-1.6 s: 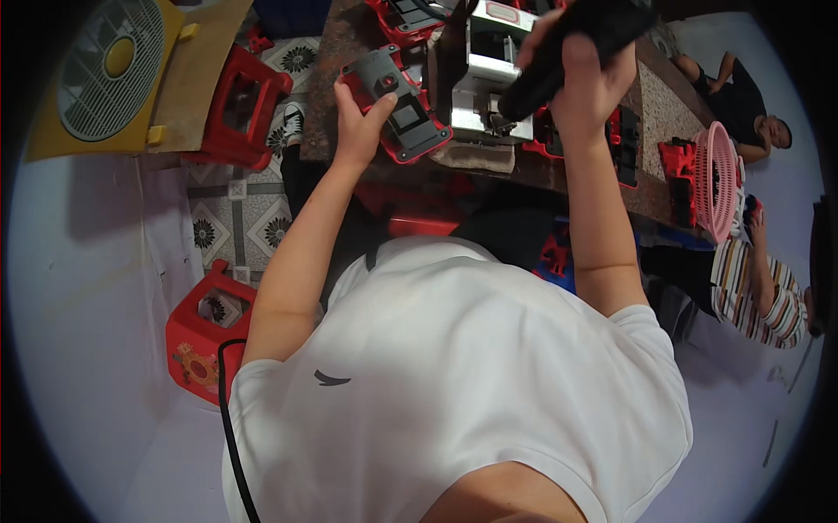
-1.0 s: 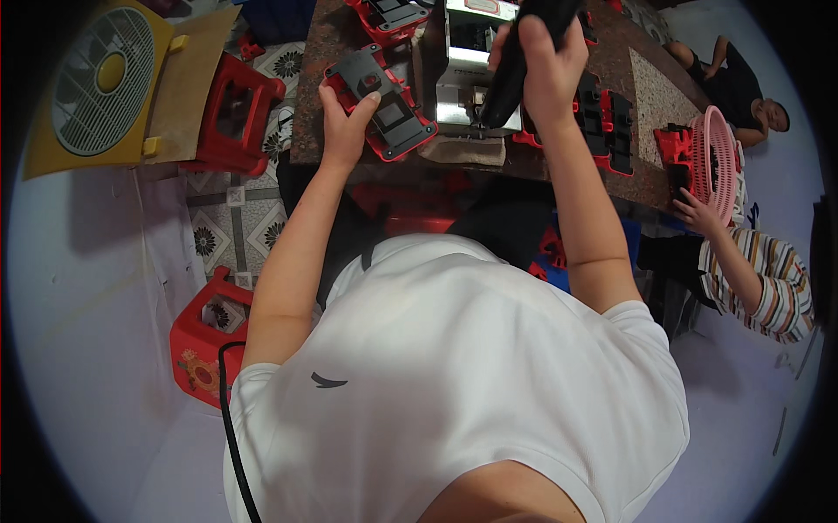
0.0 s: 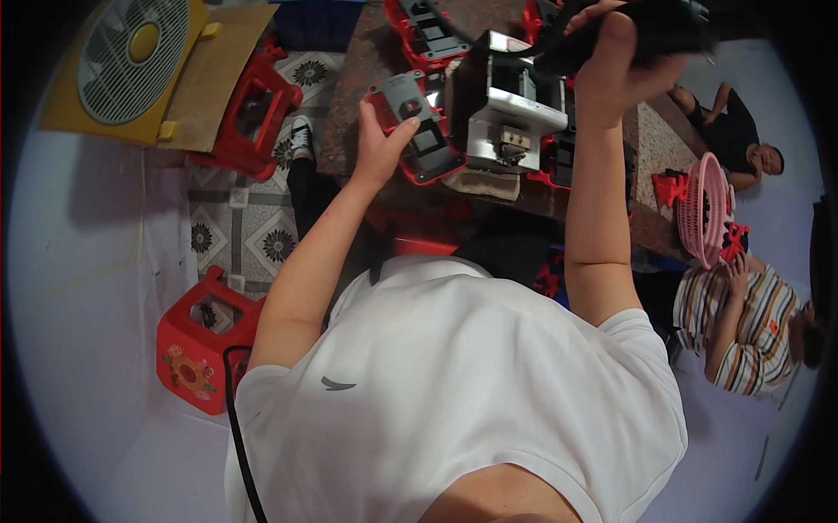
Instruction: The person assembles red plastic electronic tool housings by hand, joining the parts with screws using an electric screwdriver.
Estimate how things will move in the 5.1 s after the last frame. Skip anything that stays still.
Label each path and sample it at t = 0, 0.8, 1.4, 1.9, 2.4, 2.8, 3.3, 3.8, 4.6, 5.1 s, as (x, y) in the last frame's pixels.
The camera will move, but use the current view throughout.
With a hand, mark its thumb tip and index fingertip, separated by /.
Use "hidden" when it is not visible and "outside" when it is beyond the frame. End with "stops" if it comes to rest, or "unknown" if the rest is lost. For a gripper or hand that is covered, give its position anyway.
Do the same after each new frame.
black electric screwdriver: (622, 37) (599, 133) (574, 108) (594, 130) (516, 69) (406, 26) (375, 2) (636, 75) (601, 135) (615, 149)
red and black tool housing: (414, 127) (414, 126) (416, 126) (415, 127) (416, 127) (420, 126) (415, 129) (434, 64) stops
red and black tool housing: (427, 31) (427, 31) (427, 31) (427, 31) (427, 31) (427, 31) (427, 31) (427, 31) (400, 87) (348, 92)
left hand: (416, 120)/(390, 90) (407, 116)/(388, 96) (409, 116)/(387, 94) (410, 117)/(389, 95) (415, 118)/(391, 91) (416, 120)/(389, 86) (418, 118)/(384, 85) (409, 63)/(370, 49) (381, 73)/(394, 65) (336, 72)/(352, 62)
right hand: (618, 8)/outside (578, 136)/(601, 102) (611, 54)/(596, 42) (575, 136)/(594, 98) (587, 7)/(564, 0) outside outside (665, 69)/(640, 29) (563, 136)/(595, 117) (593, 149)/(615, 117)

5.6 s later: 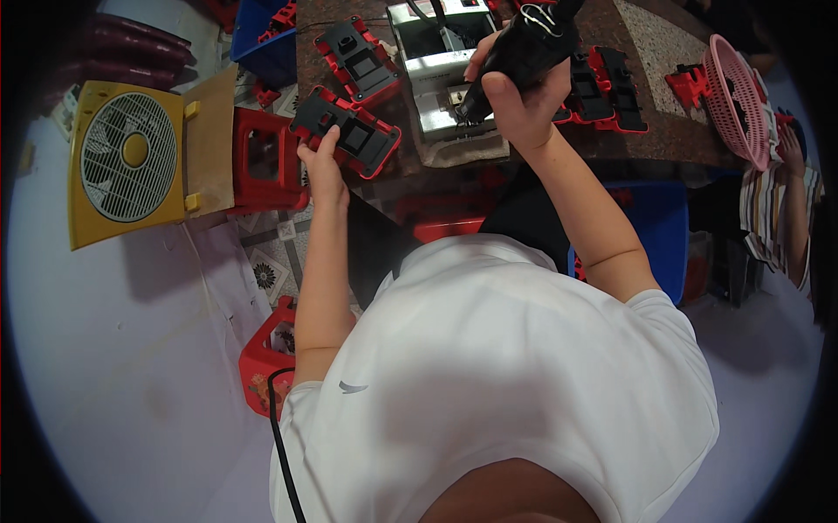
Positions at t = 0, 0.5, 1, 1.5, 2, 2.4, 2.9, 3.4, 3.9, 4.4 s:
black electric screwdriver: (517, 59) (470, 51) (415, 59) (372, 62) (500, 61) (417, 75) (364, 103) (426, 58) (471, 52) (288, 59)
red and black tool housing: (346, 133) (351, 134) (360, 132) (360, 132) (360, 132) (361, 131) (355, 130) (364, 128) stops
left hand: (332, 126)/(313, 124) (342, 129)/(321, 118) (351, 127)/(321, 118) (353, 127)/(324, 116) (348, 127)/(325, 117) (351, 127)/(322, 117) (356, 126)/(322, 116) stops
right hand: (474, 75)/(505, 36) (448, 20)/outside (386, 54)/(404, 25) (340, 94)/(354, 15) (485, 77)/(486, 19) (415, 25)/(406, 5) (327, 166)/(328, 85) (491, 49)/outside (465, 34)/(462, 7) outside

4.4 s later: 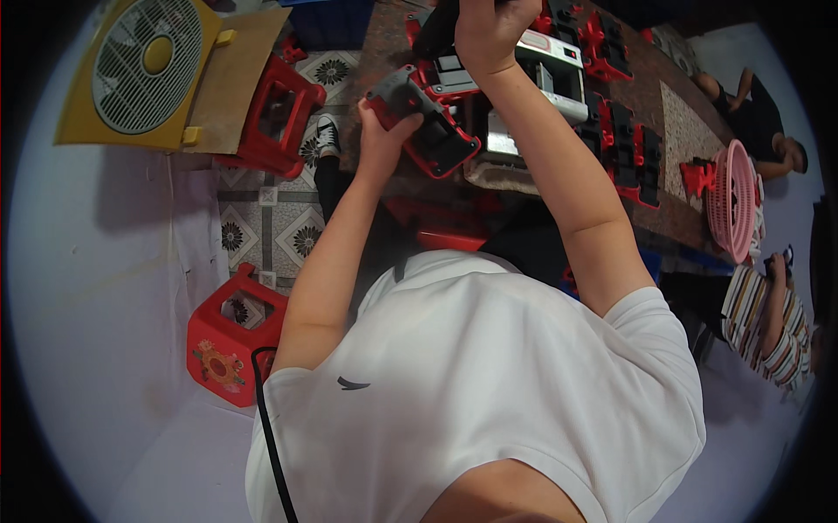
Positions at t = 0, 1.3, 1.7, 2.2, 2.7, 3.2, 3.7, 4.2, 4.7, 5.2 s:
black electric screwdriver: (443, 26) (440, 28) (616, 126) (602, 96) (598, 119) (453, 42) (373, 6) outside (615, 131) (547, 133)
red and black tool housing: (443, 68) (443, 68) (443, 68) (443, 68) (443, 68) (443, 68) (443, 68) (443, 68) (443, 68) outside
red and black tool housing: (420, 122) (424, 124) (424, 122) (419, 119) (419, 120) (423, 120) (422, 126) (421, 128) (418, 133) (355, 82)
left hand: (418, 113)/(385, 91) (419, 117)/(387, 94) (420, 117)/(363, 82) (419, 108)/(393, 89) (418, 108)/(396, 87) (423, 109)/(397, 85) (425, 110)/(395, 86) (423, 109)/(390, 85) (425, 119)/(440, 83) (309, 56)/outside
right hand: outside outside (611, 133)/(614, 84) (604, 79)/(597, 58) (573, 109)/(587, 76) outside outside outside (630, 111)/(622, 92) (526, 155)/(540, 128)

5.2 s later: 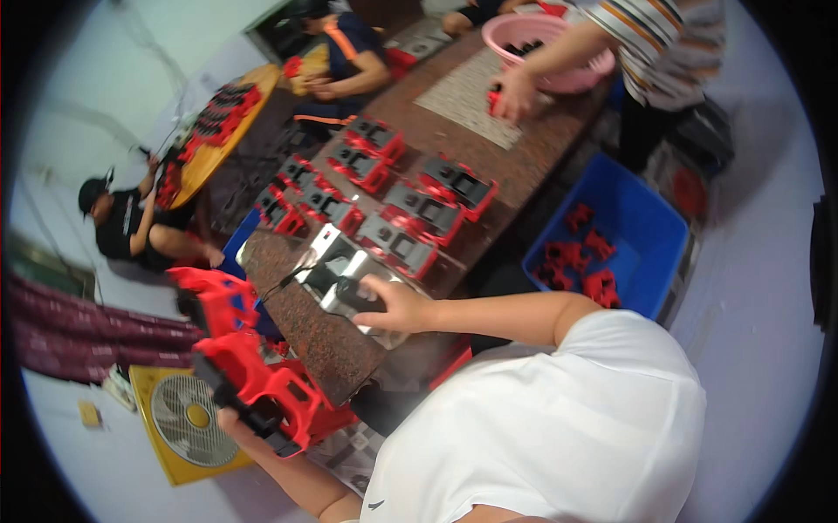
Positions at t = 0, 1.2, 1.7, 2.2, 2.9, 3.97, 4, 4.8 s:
black electric screwdriver: (356, 295) (462, 173) (422, 183) (416, 185) (373, 231) (338, 282) (338, 282) (293, 307)
red and black tool housing: (276, 209) (276, 209) (275, 192) (261, 219) (269, 326) (336, 342) stops
red and black tool housing: (300, 179) (300, 179) (301, 171) (283, 198) (285, 296) stops
left hand: (229, 408)/(225, 358) (273, 240)/(264, 225) (302, 201)/(298, 183) (293, 212)/(278, 202) (306, 328)/(279, 314) (321, 346)/(306, 341) stops
right hand: (357, 325)/(356, 294) (459, 151)/(447, 147) (411, 172)/(418, 166) (408, 175)/(412, 169) (364, 216)/(358, 202) (330, 310)/(323, 265) (330, 311)/(323, 265) (282, 323)/(286, 299)

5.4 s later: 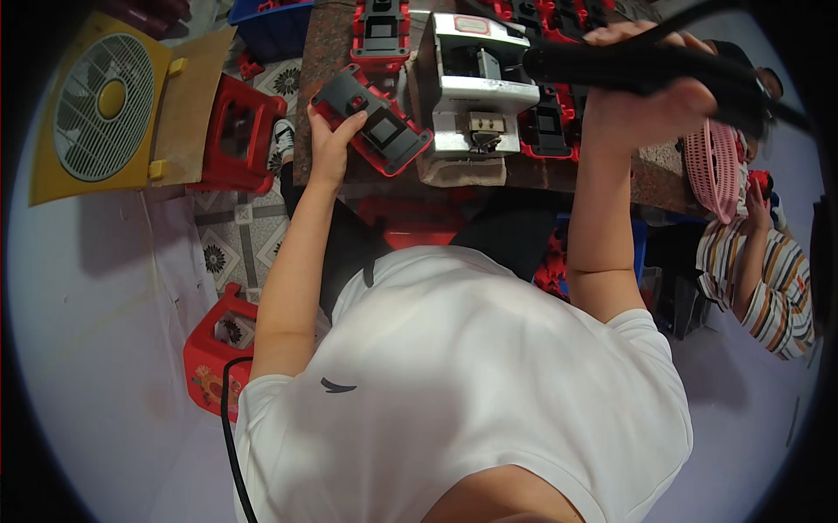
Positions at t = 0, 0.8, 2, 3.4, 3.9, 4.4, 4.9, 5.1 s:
black electric screwdriver: (642, 72) (571, 124) (549, 84) (567, 114) (521, 92) (436, 101) (513, 91) (554, 108)
right hand: (711, 109)/(662, 28) (560, 148)/(563, 79) (578, 73)/(542, 35) (551, 131)/(554, 72) (531, 92)/(502, 52) (401, 160)/(403, 61) (517, 98)/(485, 53) (538, 122)/(542, 70)

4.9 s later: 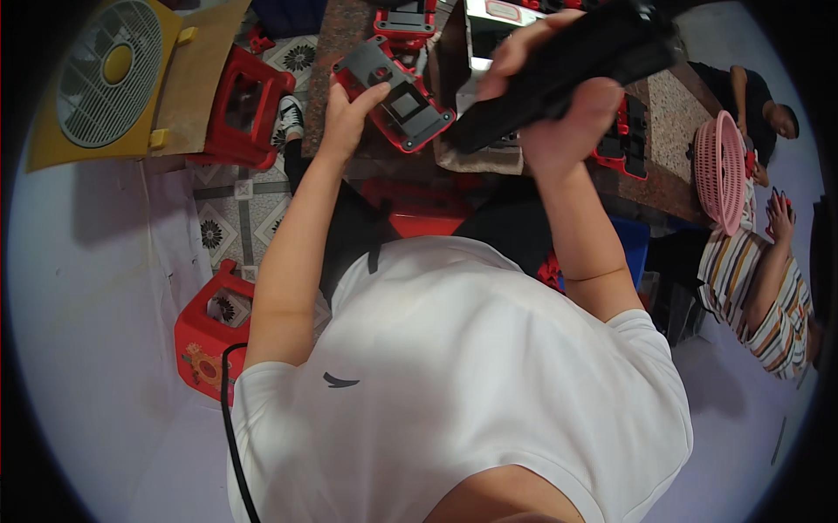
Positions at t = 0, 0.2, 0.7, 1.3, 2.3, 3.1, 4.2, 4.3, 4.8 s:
black electric screwdriver: (566, 72) (598, 98) (606, 107) (510, 30) outside (611, 105) (586, 88) (559, 80) (369, 2)
left hand: (384, 85)/(375, 68) (384, 83)/(374, 64) (383, 85)/(374, 65) (384, 93)/(374, 67) (393, 96)/(373, 63) (388, 90)/(373, 59) (405, 88)/(357, 53) (404, 85)/(335, 57) (412, 86)/(364, 57)
right hand: (574, 78)/(537, 32) (583, 108)/(588, 60) (602, 111)/(606, 71) outside outside (594, 112)/(603, 62) (580, 75)/(576, 48) (595, 25)/(576, 26) outside

